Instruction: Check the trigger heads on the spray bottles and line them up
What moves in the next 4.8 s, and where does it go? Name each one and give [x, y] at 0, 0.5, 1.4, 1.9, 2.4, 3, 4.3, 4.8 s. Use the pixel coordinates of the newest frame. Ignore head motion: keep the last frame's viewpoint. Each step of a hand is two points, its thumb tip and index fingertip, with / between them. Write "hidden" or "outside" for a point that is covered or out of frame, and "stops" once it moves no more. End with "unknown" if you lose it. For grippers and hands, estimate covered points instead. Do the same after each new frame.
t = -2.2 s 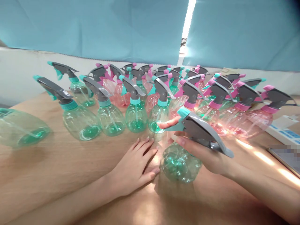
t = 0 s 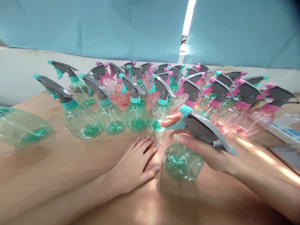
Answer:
right hand: [177, 139]/[169, 117] [177, 140]/[166, 125] [177, 138]/[172, 130] [180, 137]/[180, 144] [181, 137]/[174, 135] [177, 135]/[168, 120] [174, 139]/[164, 122] [174, 138]/[166, 122]

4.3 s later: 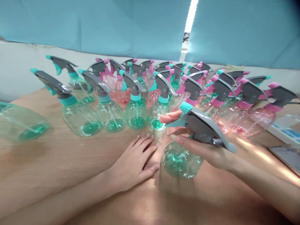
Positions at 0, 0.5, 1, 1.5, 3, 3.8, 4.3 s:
right hand: [174, 138]/[164, 120] [175, 137]/[167, 120] [176, 134]/[167, 123] [180, 129]/[177, 132] [177, 132]/[171, 114] [177, 132]/[170, 114] [177, 130]/[170, 123]

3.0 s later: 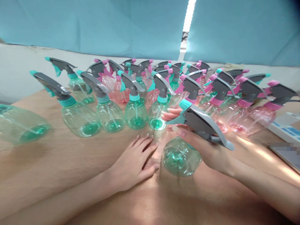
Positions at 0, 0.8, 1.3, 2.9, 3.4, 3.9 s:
green spray bottle with grey trigger head: [186, 148] [186, 148] [186, 148] [175, 153] [119, 175] [17, 199]
left hand: [158, 166]/[160, 146] [158, 167]/[159, 146] [157, 166]/[159, 146] [168, 176]/[160, 141] [124, 195]/[114, 153] [22, 210]/outside
right hand: [175, 132]/[169, 114] [176, 131]/[168, 114] [176, 129]/[168, 123] [164, 133]/[161, 127] [74, 165]/[91, 138] unknown

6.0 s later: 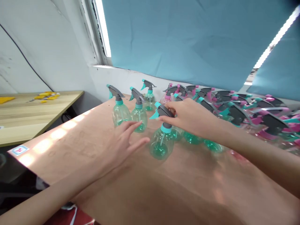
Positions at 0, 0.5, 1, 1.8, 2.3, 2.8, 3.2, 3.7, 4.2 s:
green spray bottle with grey trigger head: [163, 137] [212, 168] [267, 185] [276, 177] [277, 178] [277, 179] [279, 178] [280, 177] [278, 178]
right hand: [161, 117]/[174, 120] [233, 172]/[227, 153] [299, 172]/[276, 158] [273, 160]/[253, 144] [276, 157]/[280, 169] [282, 158]/[282, 168] [276, 160]/[261, 143] [276, 161]/[267, 135] [273, 159]/[256, 139]

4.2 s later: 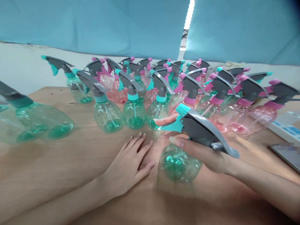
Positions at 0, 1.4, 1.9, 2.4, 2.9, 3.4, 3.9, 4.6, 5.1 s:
right hand: [171, 140]/[157, 121] [177, 143]/[171, 139] [173, 134]/[160, 118] [173, 138]/[161, 117] [174, 136]/[162, 123] [175, 138]/[163, 134] [178, 140]/[181, 149] [184, 141]/[208, 147] [174, 138]/[162, 131]

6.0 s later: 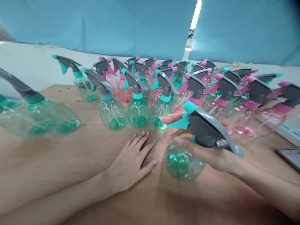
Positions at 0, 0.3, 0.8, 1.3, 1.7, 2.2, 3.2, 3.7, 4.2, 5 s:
right hand: [177, 139]/[165, 119] [178, 140]/[163, 124] [180, 140]/[164, 126] [185, 142]/[193, 147] [187, 144]/[200, 147] unknown

